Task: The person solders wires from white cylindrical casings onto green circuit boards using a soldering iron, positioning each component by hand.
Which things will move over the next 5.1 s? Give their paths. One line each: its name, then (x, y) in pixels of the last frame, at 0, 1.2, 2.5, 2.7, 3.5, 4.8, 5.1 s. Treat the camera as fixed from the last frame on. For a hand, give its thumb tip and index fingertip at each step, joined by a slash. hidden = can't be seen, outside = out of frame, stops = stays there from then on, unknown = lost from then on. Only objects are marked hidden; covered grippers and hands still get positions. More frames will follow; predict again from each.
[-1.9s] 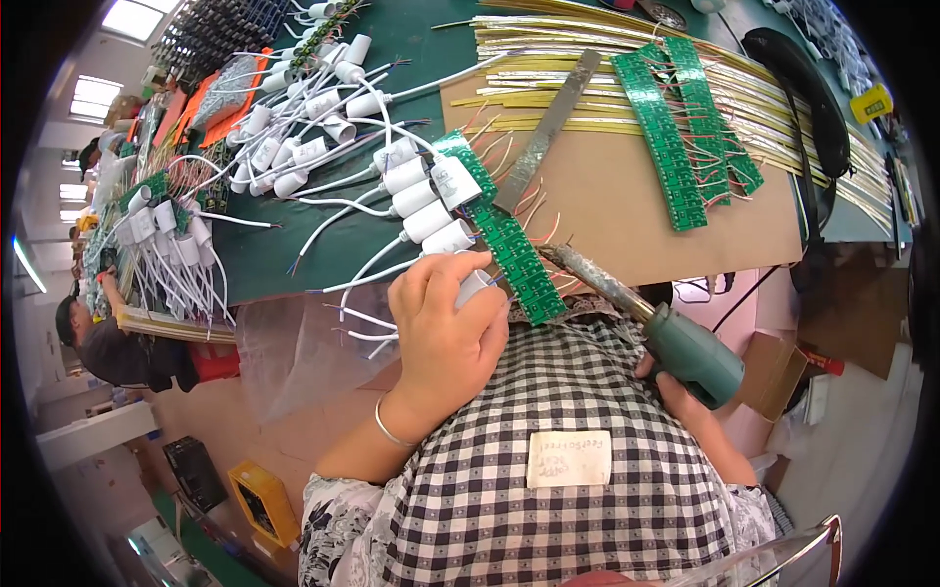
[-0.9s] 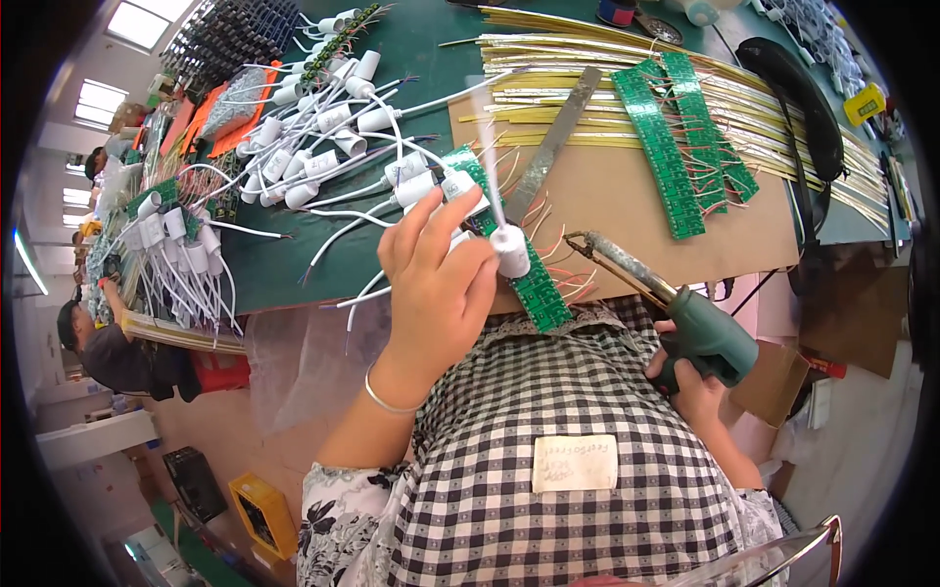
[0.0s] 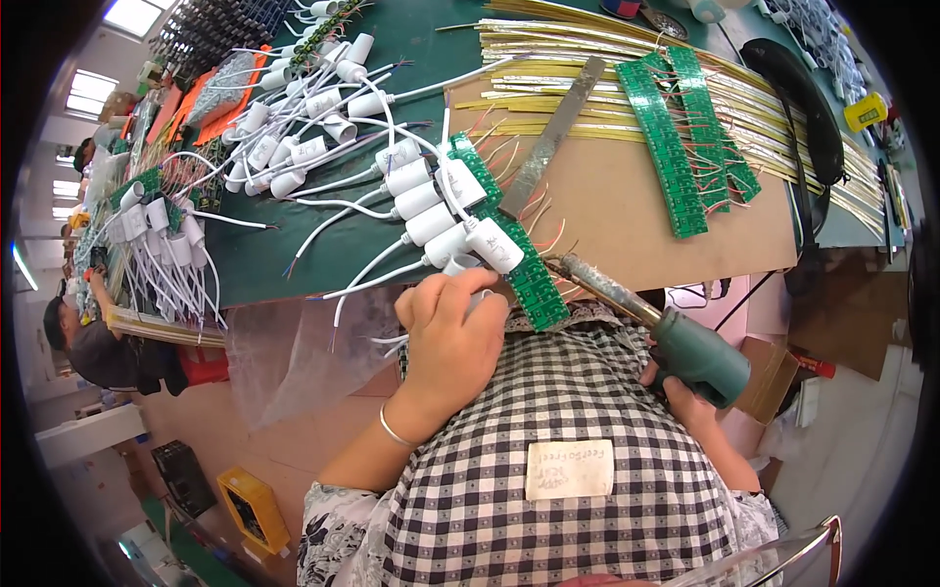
green soldering gun: (687, 349) (667, 381) (700, 357) (693, 356) (679, 364) (673, 371) (673, 375)
white cylindrical casing with cable: (477, 305) (492, 314) stops
right hand: (666, 381)/(659, 333) (654, 398)/(648, 368) (676, 385)/(672, 338) (674, 388)/(668, 338) (649, 391)/(649, 364) stops

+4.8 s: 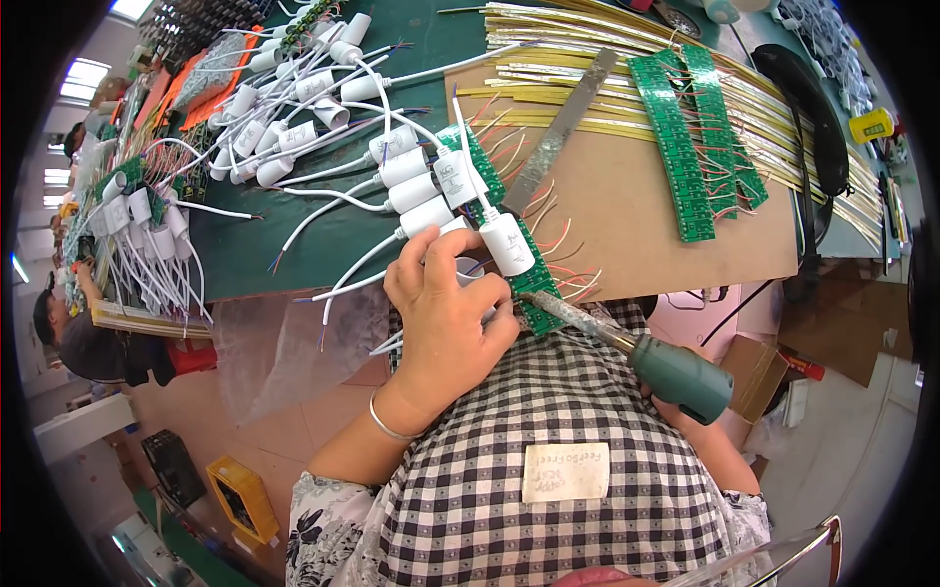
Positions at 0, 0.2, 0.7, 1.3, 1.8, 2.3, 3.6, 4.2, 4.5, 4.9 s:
green soldering gun: (668, 371) (668, 375) (751, 313) hidden hidden hidden (760, 237) (758, 262) (744, 285) (708, 308)
white cylindrical casing with cable: (488, 316) (488, 315) (484, 315) (488, 314) (508, 310) (504, 305) (479, 312) stops
white cylindrical casing with cable: hidden hidden hidden hidden hidden hidden hidden hidden (316, 95) (447, 346)
left hand: (494, 309)/(495, 305) (497, 309)/(495, 305) (499, 308)/(495, 306) (506, 308)/(503, 302) (520, 301)/(515, 296) (516, 299)/(511, 292) (157, 110)/(168, 97) (239, 101)/(214, 78) (325, 110)/(327, 80) (461, 334)/(461, 316)
right hand: (643, 398)/(644, 368) (640, 398)/(642, 369) (731, 340)/(707, 285) unknown

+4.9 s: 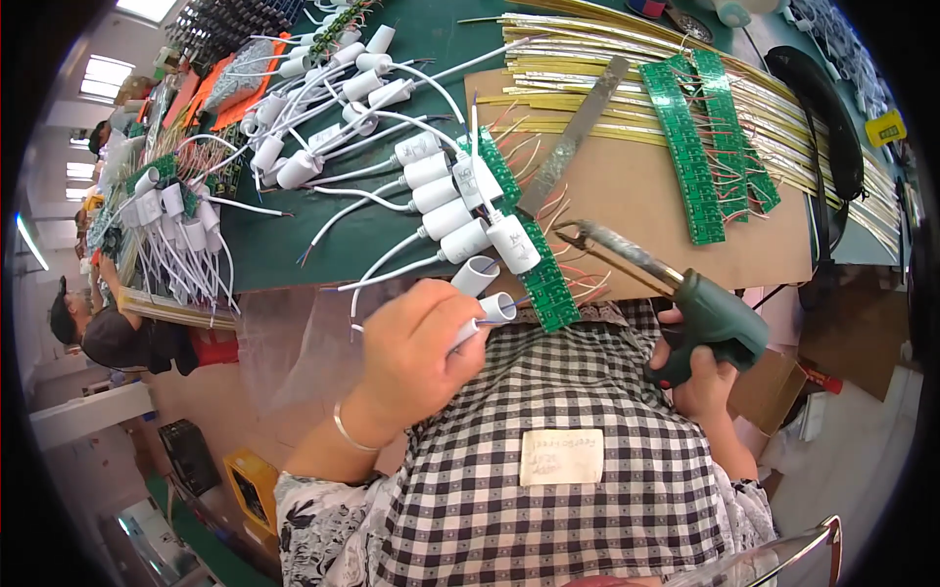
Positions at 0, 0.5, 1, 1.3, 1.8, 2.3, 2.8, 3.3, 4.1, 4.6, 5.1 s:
green soldering gun: (712, 311) (712, 369) (687, 388) (682, 388) (682, 393) (682, 391) (694, 387) (697, 382) (693, 391) (685, 395) (680, 399)
white cylindrical casing with cable: (461, 335) (503, 328) (512, 329) (513, 328) (516, 326) (515, 327) (511, 331) (507, 336) (499, 339) (507, 335) hidden
left hand: (474, 324)/(474, 308) (510, 327)/(510, 318) (515, 324)/(515, 321) (516, 323)/(516, 320) (517, 323)/(518, 317) (518, 323)/(519, 316) (515, 325)/(514, 319) (512, 334)/(510, 324) (514, 332)/(516, 328) (517, 328)/(514, 326) unknown
right hand: (703, 350)/(688, 300) (697, 406)/(680, 354) (662, 415)/(670, 374) (657, 412)/(662, 382) (655, 413)/(666, 380) (655, 414)/(661, 387) (667, 410)/(676, 371) (678, 405)/(685, 358) (661, 415)/(665, 377) (656, 419)/(663, 383) (653, 420)/(669, 378)

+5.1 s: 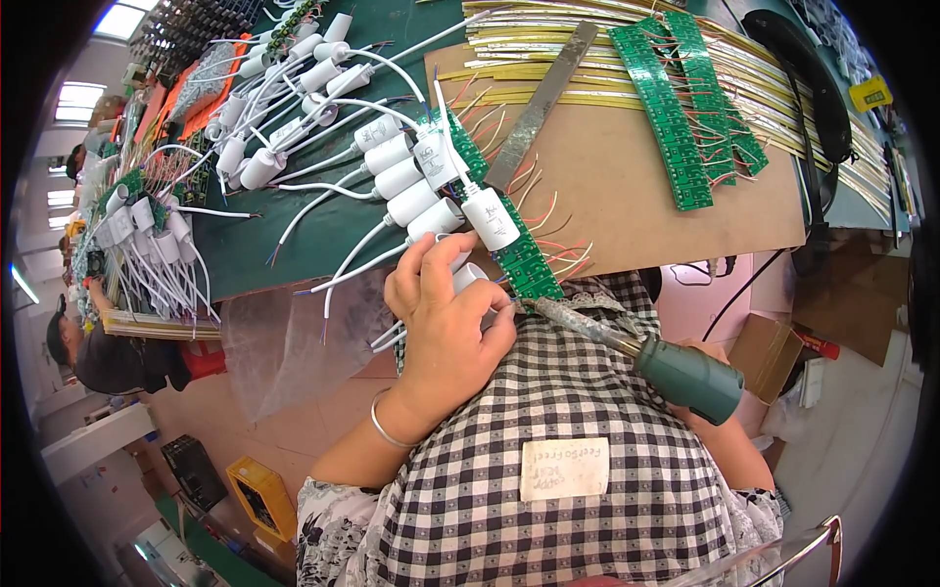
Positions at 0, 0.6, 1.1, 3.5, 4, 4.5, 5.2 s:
green soldering gun: (677, 376) (678, 372) (700, 360) (688, 367) (688, 366) (688, 366) (724, 328)
right hand: (650, 400)/(663, 354) (652, 404)/(669, 351) (676, 390)/(673, 340) (662, 396)/(659, 352) (661, 392)/(659, 351) (662, 394)/(659, 351) (713, 365)/(683, 312)

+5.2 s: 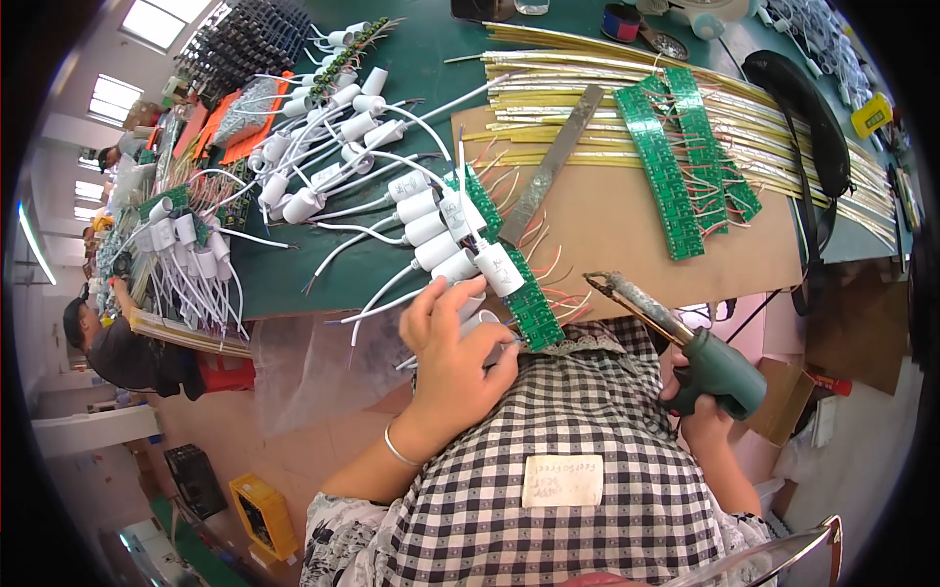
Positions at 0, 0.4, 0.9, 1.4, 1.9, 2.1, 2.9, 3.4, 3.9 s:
green soldering gun: (717, 367) (732, 354) (755, 341) (741, 334) (748, 346) (752, 335) (771, 328) (802, 342) (803, 325)
green circuit board strip with wired casings: (510, 261) (510, 261) (510, 261) (500, 259) (484, 270) (466, 317) hidden hidden hidden
flat metal file: (552, 164) (555, 156) (588, 151) (644, 203) stops
white cylindrical casing with cable: (499, 270) (497, 267) (494, 265) (492, 262) (482, 292) (420, 297) (305, 288) (305, 288) hidden
white cylindrical casing with cable: (480, 321) (480, 321) (480, 321) (471, 336) (477, 347) hidden hidden hidden hidden
white cylindrical casing with cable: (493, 354) (500, 346) (500, 346) (496, 344) (502, 346) (462, 344) hidden hidden hidden
left hand: (505, 347)/(502, 340) (528, 236)/(519, 180) (580, 227)/(584, 162) (478, 165)/(472, 144) (435, 188)/(432, 173) (376, 266)/(376, 269) unknown
right hand: (703, 401)/(680, 354) (722, 388)/(704, 344) (744, 372)/(725, 332) (732, 362)/(719, 324) (736, 375)/(719, 335) (739, 363)/(722, 326) (756, 353)/(747, 314) (787, 374)/(772, 327) (788, 364)/(771, 302)

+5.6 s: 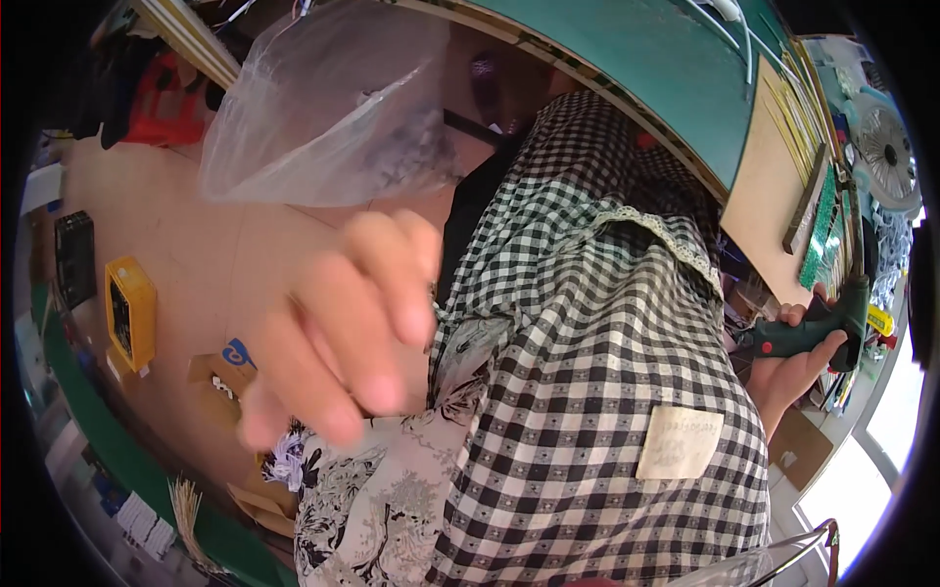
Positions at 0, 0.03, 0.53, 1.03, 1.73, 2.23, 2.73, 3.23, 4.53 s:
green soldering gun: (840, 323) (840, 322) (848, 313) (851, 315) (840, 318) (821, 335) (816, 333) (802, 330) (827, 261)
left hand: (277, 468)/(332, 461) (252, 437)/(306, 427) (284, 251)/(327, 223) (407, 147)/(422, 148) (496, 145)/(491, 145) (527, 160)/(521, 159) (560, 184)/(557, 178) (583, 133)/(592, 126) (429, 32)/(394, 12)
right hand: (845, 337)/(829, 290) (845, 335)/(828, 288) (849, 325)/(834, 283) (850, 328)/(836, 288) (840, 330)/(825, 293) (816, 343)/(805, 311) (808, 348)/(800, 315) (795, 346)/(788, 308) (823, 277)/(809, 234)

